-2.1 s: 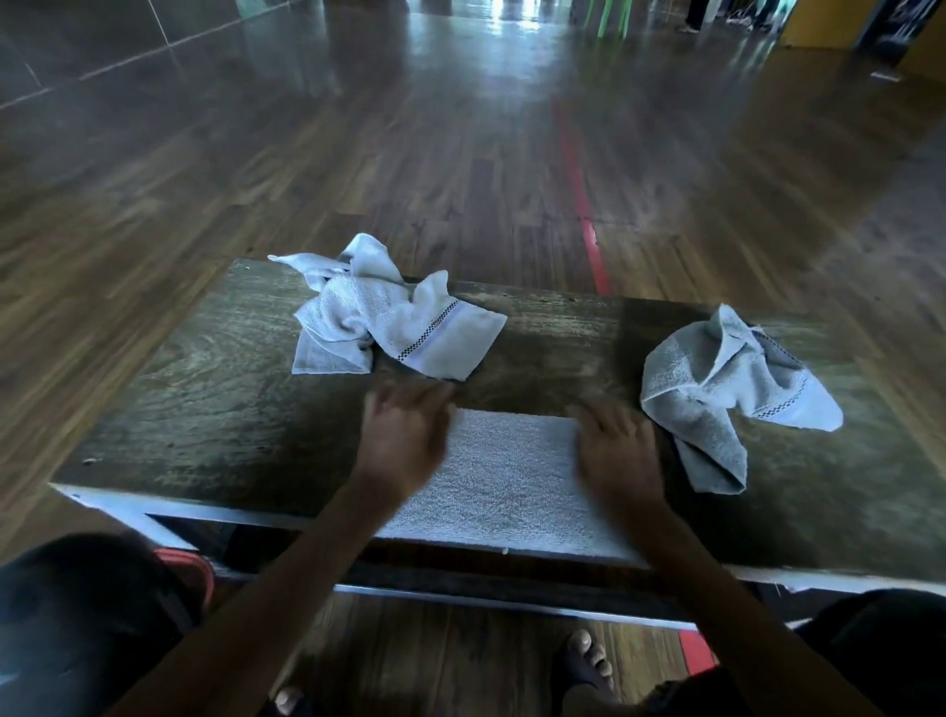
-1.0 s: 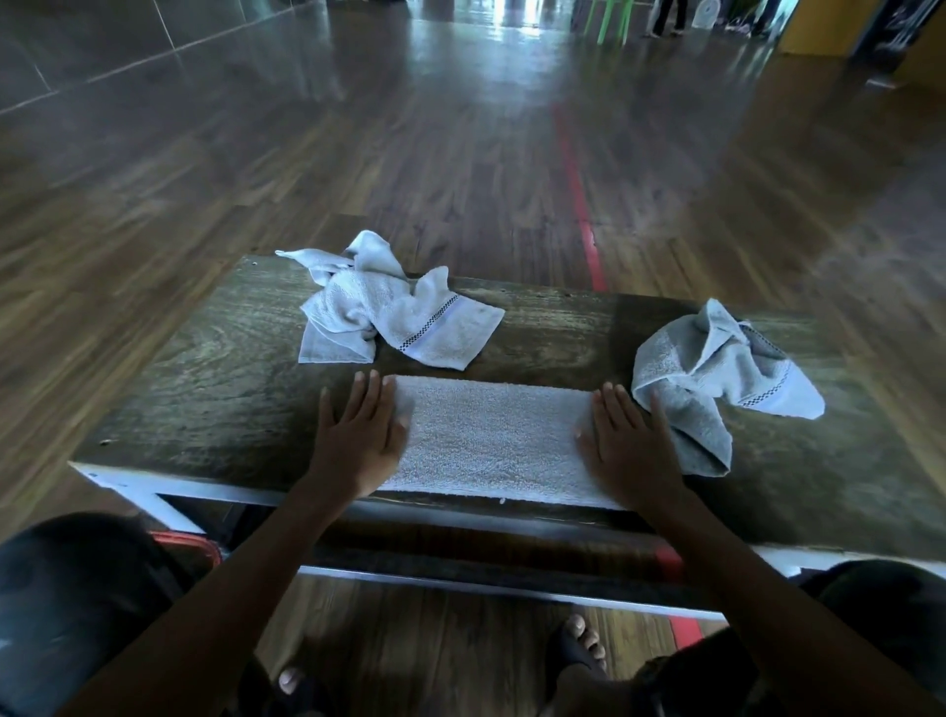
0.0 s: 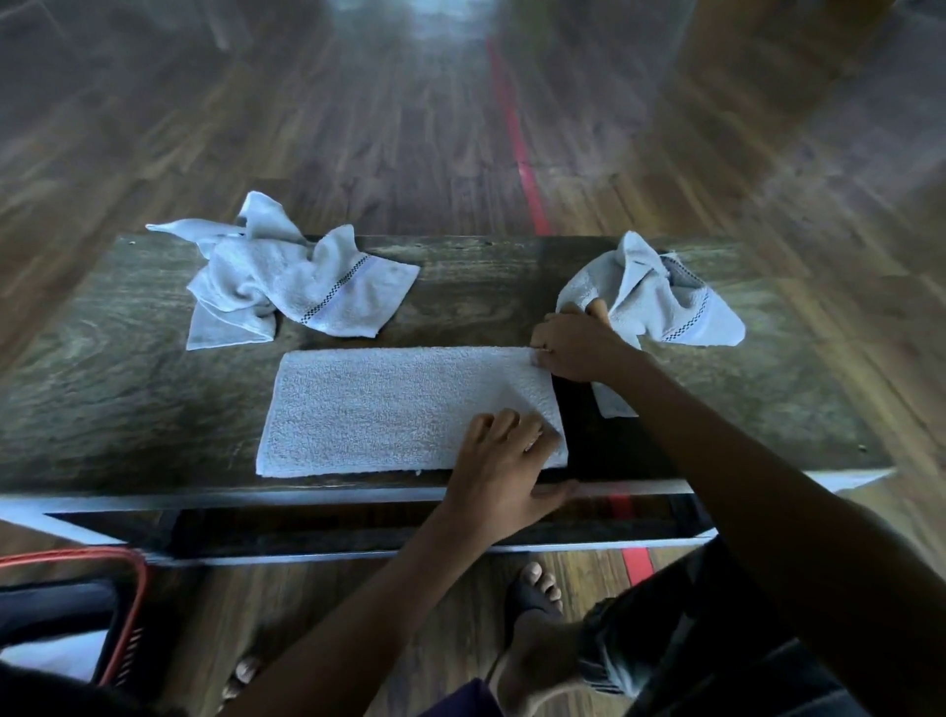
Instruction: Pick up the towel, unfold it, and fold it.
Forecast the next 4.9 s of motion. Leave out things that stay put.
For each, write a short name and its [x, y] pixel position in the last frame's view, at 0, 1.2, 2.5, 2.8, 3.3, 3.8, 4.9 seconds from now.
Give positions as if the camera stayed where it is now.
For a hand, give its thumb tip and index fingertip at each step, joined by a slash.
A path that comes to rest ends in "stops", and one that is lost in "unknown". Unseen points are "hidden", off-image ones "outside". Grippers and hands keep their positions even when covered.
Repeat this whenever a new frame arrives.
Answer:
white towel with checkered stripe: [409, 409] [349, 404] [370, 482] [376, 477] [387, 459] [399, 437] [401, 433]
left hand: [571, 478]/[549, 443] [300, 425]/[293, 430] [320, 402]/[318, 405] [337, 394]/[339, 400] [337, 384]/[338, 389] [344, 378]/[345, 368] [363, 373]/[364, 377]
right hand: [536, 347]/[543, 357] [360, 324]/[340, 315] [423, 425]/[430, 408] [435, 427]/[441, 413] [438, 399]/[438, 386] [440, 371]/[439, 367] [438, 361]/[433, 362]

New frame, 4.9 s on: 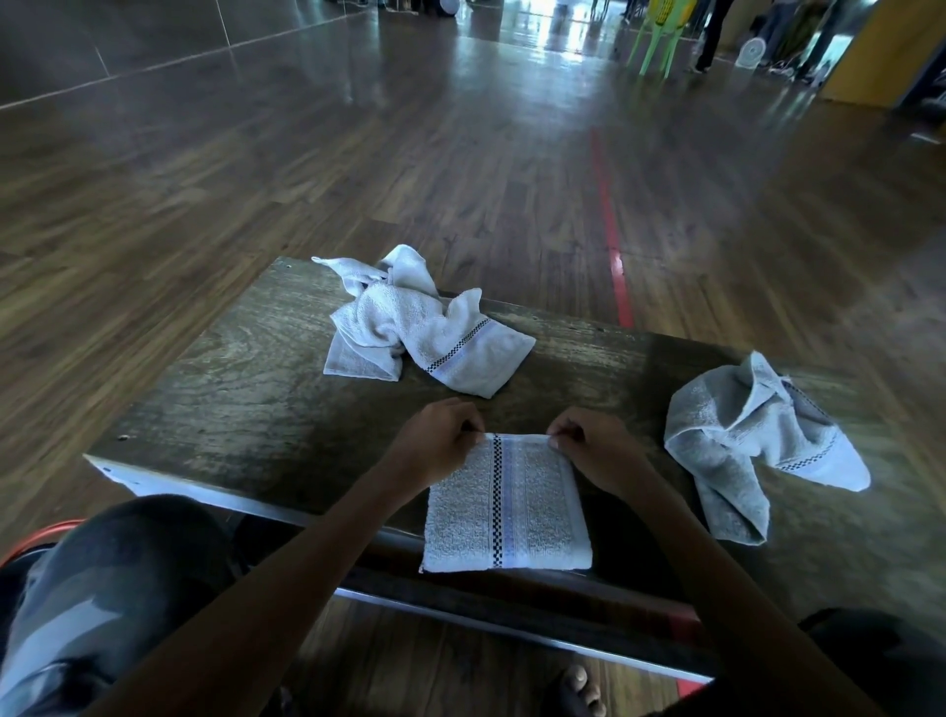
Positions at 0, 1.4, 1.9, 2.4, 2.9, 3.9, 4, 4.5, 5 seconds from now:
white towel with checkered stripe: [506, 501] [509, 474] [503, 470] [504, 471] [500, 473] [515, 468] stops
left hand: [481, 433]/[481, 438] [490, 444]/[487, 403] [433, 477]/[443, 488] [480, 534]/[480, 530] [473, 543]/[462, 534] [532, 458]/[507, 419] [534, 455]/[508, 414] stops
right hand: [552, 439]/[549, 438] [530, 439]/[552, 419] [484, 460]/[511, 400] [488, 455]/[507, 400] [484, 452]/[508, 401] [557, 507]/[573, 503] [555, 503]/[573, 501] [548, 507]/[567, 514] [547, 515]/[563, 508]

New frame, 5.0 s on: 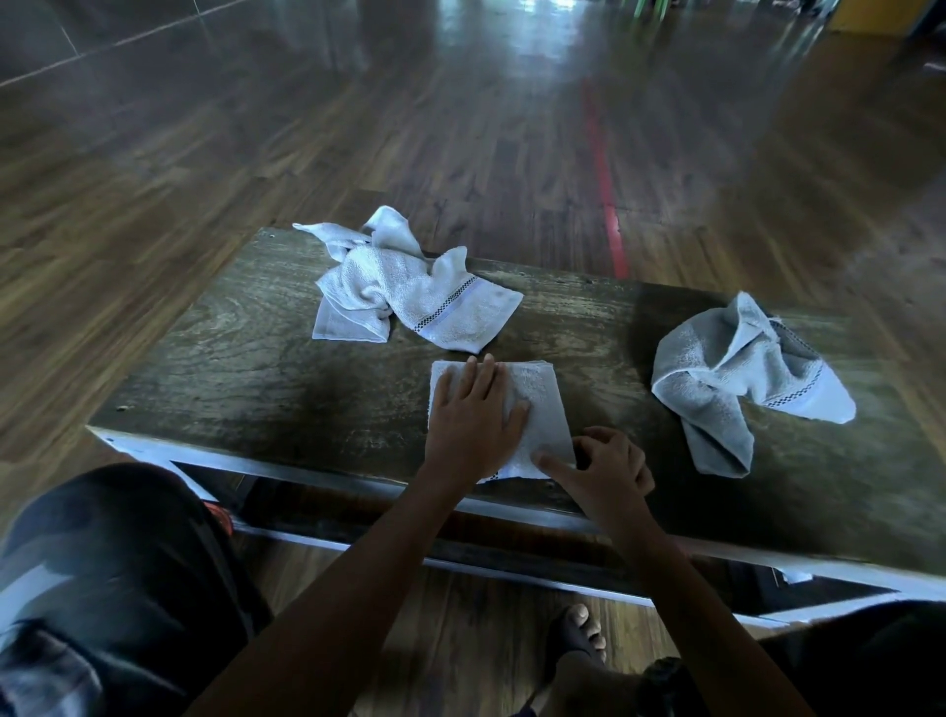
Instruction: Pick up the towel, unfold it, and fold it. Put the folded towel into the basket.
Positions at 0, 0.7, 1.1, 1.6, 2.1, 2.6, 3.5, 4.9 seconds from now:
white towel with checkered stripe: [504, 418] [500, 419] [507, 418] [500, 419] [500, 418] [502, 427] [333, 419] outside
left hand: [524, 401]/[497, 363] [516, 400]/[497, 360] [503, 392]/[491, 360] [481, 406]/[468, 361] [451, 397]/[428, 360] [458, 415]/[436, 381] [270, 393]/[247, 354] outside
right hand: [535, 459]/[552, 452] [549, 445]/[554, 457] [557, 402]/[561, 395] [510, 369]/[526, 355] [543, 386]/[564, 391] [533, 417]/[558, 427] [417, 360]/[397, 337] [10, 560]/outside

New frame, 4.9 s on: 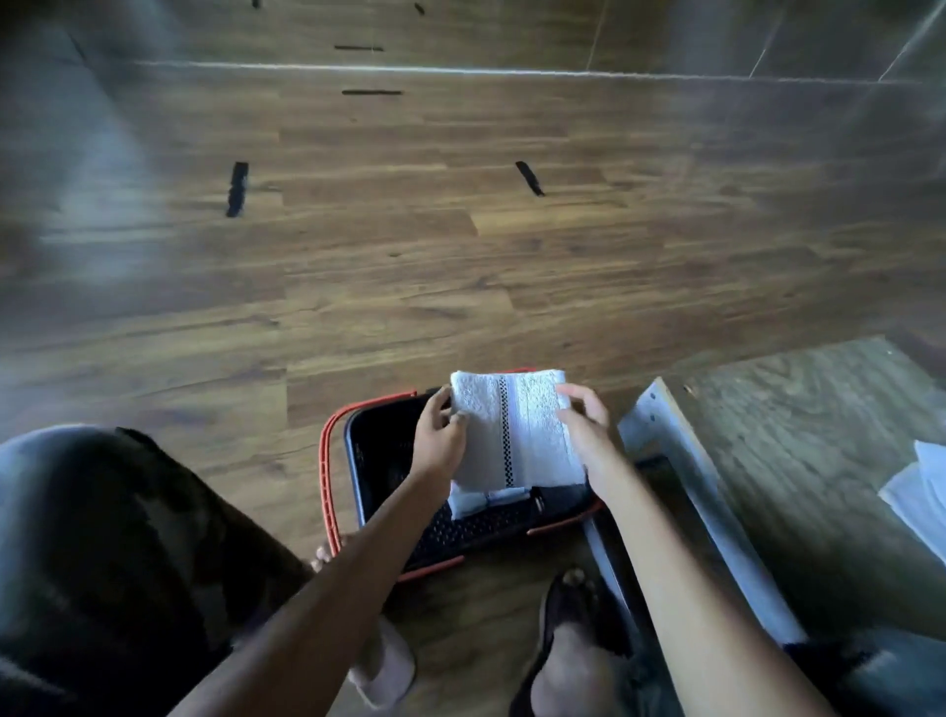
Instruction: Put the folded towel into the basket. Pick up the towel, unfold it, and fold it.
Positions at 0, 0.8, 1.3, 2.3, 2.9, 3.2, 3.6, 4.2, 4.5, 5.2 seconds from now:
white towel with checkered stripe: [511, 430] [478, 451] [479, 456] [479, 455] [509, 517] [509, 517] [509, 517] [509, 517] hidden hidden
white towel with checkered stripe: [919, 497] [919, 497] [919, 497] [919, 497] [919, 497] [919, 497] [919, 497] [919, 497] [919, 497] outside
left hand: [461, 412]/[451, 385] [444, 454]/[432, 436] [448, 460]/[431, 442] [470, 458]/[453, 435] [499, 360]/[486, 351] [579, 369]/[557, 347] [823, 440]/[787, 395] outside outside outside
right hand: [563, 412]/[555, 389] [511, 439]/[503, 424] [513, 443]/[502, 427] [492, 443]/[497, 419] [562, 374]/[576, 367] [652, 379]/[670, 374] [922, 486]/[918, 492] outside outside outside

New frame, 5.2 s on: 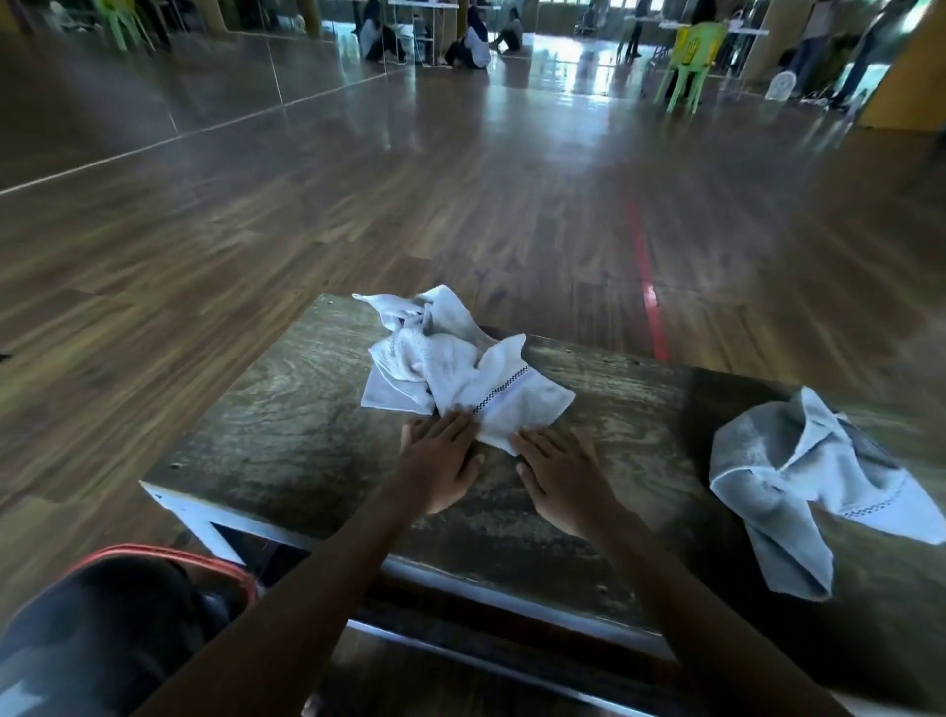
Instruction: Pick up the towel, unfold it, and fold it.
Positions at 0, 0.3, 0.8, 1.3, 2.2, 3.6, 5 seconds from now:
white towel with checkered stripe: [458, 368] [459, 387] [454, 385] [454, 385] [474, 377] [539, 194] [504, 319]
left hand: [485, 449]/[479, 412] [443, 498]/[442, 455] [472, 501]/[466, 503] [452, 501]/[461, 493] [353, 399]/[364, 398] outside [346, 21]/[347, 15]
right hand: [524, 463]/[518, 446] [497, 524]/[483, 503] [506, 515]/[504, 482] [526, 504]/[530, 505] [659, 420]/[651, 420] outside [741, 32]/[740, 42]

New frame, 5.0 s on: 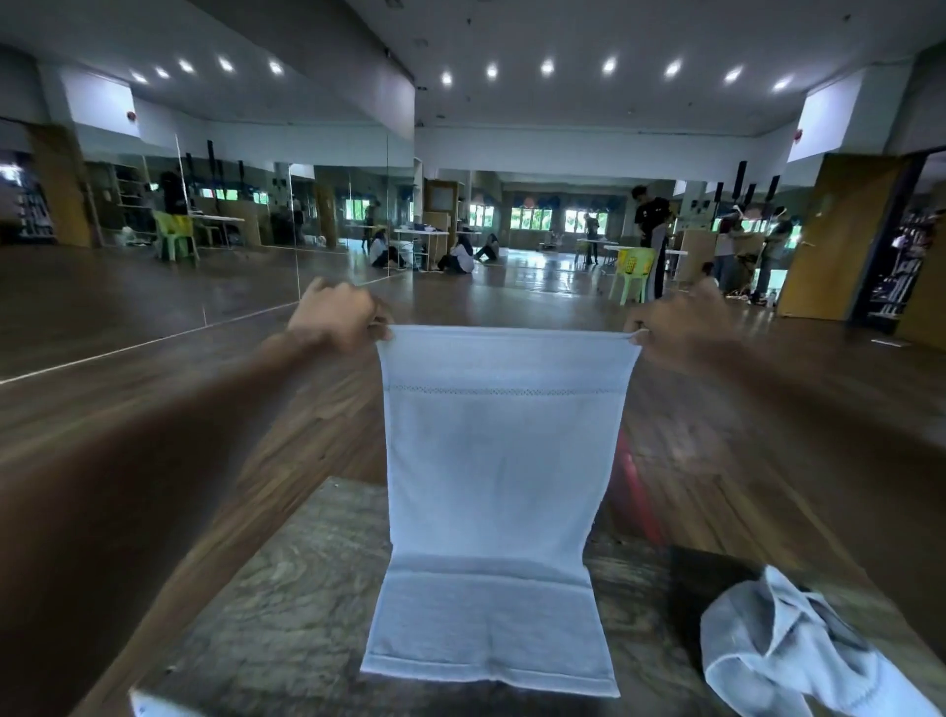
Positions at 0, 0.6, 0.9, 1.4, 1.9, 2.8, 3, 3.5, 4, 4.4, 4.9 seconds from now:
white towel with checkered stripe: [495, 503] [491, 607] [488, 608] [491, 614] [495, 647] [496, 653] [499, 655] [497, 657] [495, 687] [496, 673] [515, 624]
left hand: [392, 317]/[391, 310] [382, 560]/[391, 556] [372, 617]/[380, 616] [368, 650]/[381, 637] outside/[366, 711] [364, 667]/[370, 675] outside [359, 714]/[367, 706] outside outside/[350, 715] [379, 491]/[377, 491]
right hand: [638, 323]/[638, 328] [604, 560]/[605, 566] [614, 632]/[612, 635] [616, 677]/[616, 687] outside [645, 655]/[643, 655] outside outside outside outside [687, 525]/[677, 521]

